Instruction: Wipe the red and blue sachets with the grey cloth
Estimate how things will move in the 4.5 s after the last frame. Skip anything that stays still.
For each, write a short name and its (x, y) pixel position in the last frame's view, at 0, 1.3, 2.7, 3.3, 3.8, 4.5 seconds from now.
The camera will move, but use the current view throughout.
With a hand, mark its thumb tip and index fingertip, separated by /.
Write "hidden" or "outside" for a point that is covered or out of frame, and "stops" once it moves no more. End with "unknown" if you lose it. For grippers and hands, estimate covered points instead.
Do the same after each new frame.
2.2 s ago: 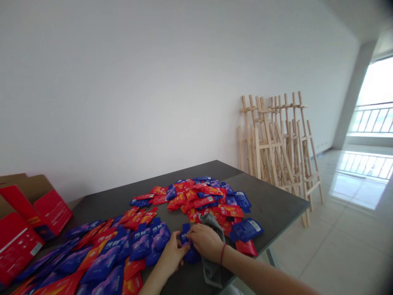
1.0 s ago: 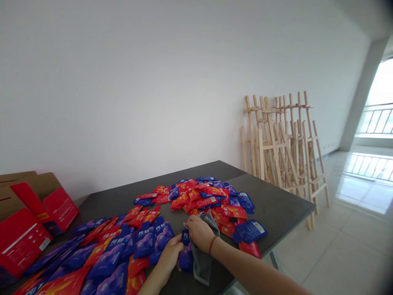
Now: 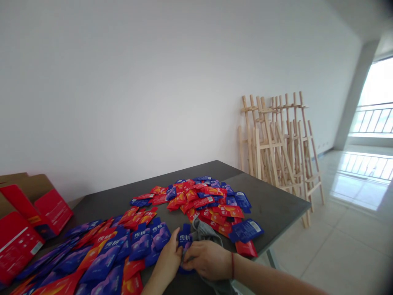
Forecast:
grey cloth: (212, 246) hidden (209, 256) (219, 244) (212, 259) (203, 238)
blue sachet: (185, 244) (188, 240) (183, 241) (187, 241) (191, 242) (152, 225)
left hand: (182, 247)/(182, 228) (192, 252)/(186, 231) (185, 258)/(177, 224) (184, 260)/(179, 224) (185, 252)/(199, 231) (157, 226)/(160, 234)

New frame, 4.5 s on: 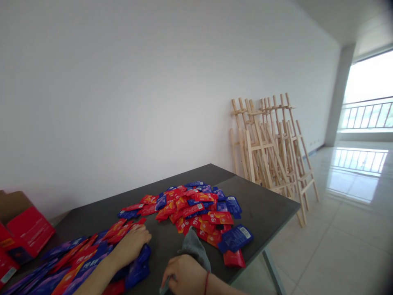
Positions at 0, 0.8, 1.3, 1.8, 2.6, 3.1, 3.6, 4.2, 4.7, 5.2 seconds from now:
grey cloth: (192, 250) hidden hidden hidden (215, 235) (218, 264) (215, 265) (212, 268) (218, 256) (213, 270)
blue sachet: (138, 240) (134, 250) stops
blue sachet: (236, 238) (236, 238) (241, 237) (209, 221) (181, 229) (183, 255) (184, 256) (184, 257) (185, 252) (181, 248)
red sachet: (234, 258) (234, 258) (235, 258) (206, 236) (154, 247) (158, 239) (155, 235) stops
left hand: (143, 240)/(147, 249) (216, 248)/(223, 229) (243, 270)/(255, 252) (210, 250)/(218, 231) (171, 239)/(178, 230) (175, 244)/(173, 245) (179, 264)/(175, 241) (188, 276)/(181, 239) (184, 278)/(176, 236) (183, 268)/(180, 238)

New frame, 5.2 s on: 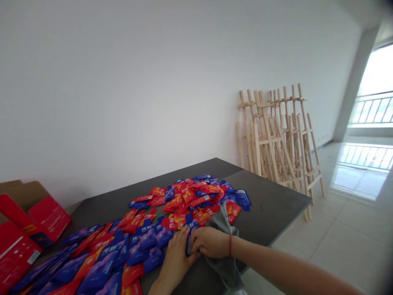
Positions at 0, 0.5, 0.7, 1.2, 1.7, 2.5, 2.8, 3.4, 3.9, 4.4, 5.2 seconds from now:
grey cloth: (225, 258) (225, 243) (228, 243) (230, 242) (222, 248) (213, 243) (227, 248) (232, 241) (227, 251) (234, 249) (232, 242)
left hand: (195, 255)/(191, 228) (194, 254)/(192, 232) (194, 254)/(192, 234) (196, 258)/(194, 241) (189, 263)/(200, 256) (191, 262)/(199, 259) (190, 261)/(190, 242) (191, 263)/(189, 236) (189, 263)/(191, 235) (191, 261)/(192, 238) (184, 256)/(190, 244)
right hand: (199, 247)/(192, 253) (200, 233)/(195, 233) (202, 243)/(195, 241) (204, 240)/(199, 241) (196, 240)/(191, 239) (186, 237)/(184, 237) (201, 254)/(192, 258) (211, 259)/(201, 259) (196, 263)/(190, 267) (205, 240)/(200, 240) (207, 240)/(199, 239)

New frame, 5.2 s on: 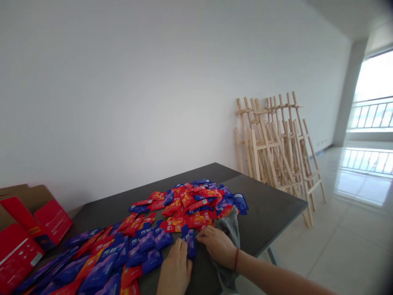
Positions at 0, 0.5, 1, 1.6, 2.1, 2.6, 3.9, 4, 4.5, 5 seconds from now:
grey cloth: (228, 246) (224, 242) (220, 244) (217, 253) (220, 248) (207, 247) (222, 246) (221, 246) (219, 243) (229, 241)
blue sachet: (189, 243) (185, 249) (185, 247) (186, 250) (184, 247) (184, 254) (190, 250) (190, 251) (190, 250) (160, 249)
left hand: (181, 259)/(188, 247) (179, 269)/(181, 274) (178, 275)/(187, 273) (179, 276)/(188, 274) (177, 278)/(186, 278) (179, 278)/(186, 281) (179, 277)/(187, 276) (179, 277)/(187, 275) (184, 276)/(185, 275) (178, 251)/(181, 233)
right hand: (204, 244)/(196, 243) (198, 247)/(190, 247) (195, 268)/(186, 272) (190, 243)/(185, 243) (196, 264)/(187, 268) (182, 239)/(183, 241) (198, 277)/(192, 272) (201, 285)/(195, 282) (194, 272)/(188, 270) (204, 235)/(201, 235)

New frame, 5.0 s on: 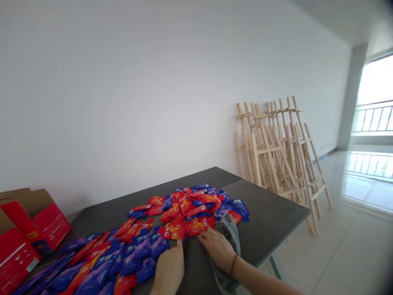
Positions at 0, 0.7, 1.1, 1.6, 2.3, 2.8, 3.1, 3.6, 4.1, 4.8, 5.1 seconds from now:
grey cloth: (228, 250) (229, 249) (229, 247) (229, 252) (227, 256) (222, 261) (222, 257) (232, 257) (218, 255) (227, 255) (231, 255)
blue sachet: (156, 257) (115, 255) (117, 273) stops
red sachet: (173, 232) (173, 232) (177, 231) (182, 255) (194, 260) (193, 263) (192, 258) stops
left hand: (175, 259)/(179, 241) (118, 266)/(116, 267) (174, 239)/(183, 225) (186, 264)/(198, 259) (190, 280)/(190, 249) (192, 283)/(185, 238) stops
right hand: (203, 243)/(200, 243) (202, 246)/(199, 246) (203, 245)/(200, 246) (203, 245)/(199, 245) (200, 275)/(192, 274) (191, 266)/(191, 264) (194, 280)/(191, 283) (204, 265)/(198, 265) (192, 246)/(192, 247) unknown

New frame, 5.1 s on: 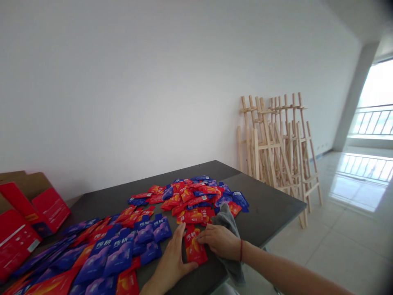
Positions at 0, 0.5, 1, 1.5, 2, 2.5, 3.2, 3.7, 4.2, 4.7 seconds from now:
grey cloth: (229, 242) (231, 246) (218, 246) (232, 243) (216, 245) (232, 241) (229, 244) (222, 248) (217, 244) (213, 249)
left hand: (191, 265)/(185, 225) (190, 263)/(187, 227) (178, 260)/(189, 234) (179, 256)/(192, 237) (182, 250)/(192, 237) (202, 265)/(200, 234) (184, 263)/(184, 254) (192, 272)/(198, 261) (187, 273)/(197, 263) (189, 259)/(189, 235)
right hand: (207, 246)/(196, 245) (211, 261)/(202, 264) (191, 261)/(188, 260) (210, 258)/(203, 262) (192, 276)/(189, 278) (210, 241)/(204, 242) (209, 235)/(203, 237) (195, 242)/(195, 244) (191, 243)/(189, 242) (191, 237)/(185, 230)

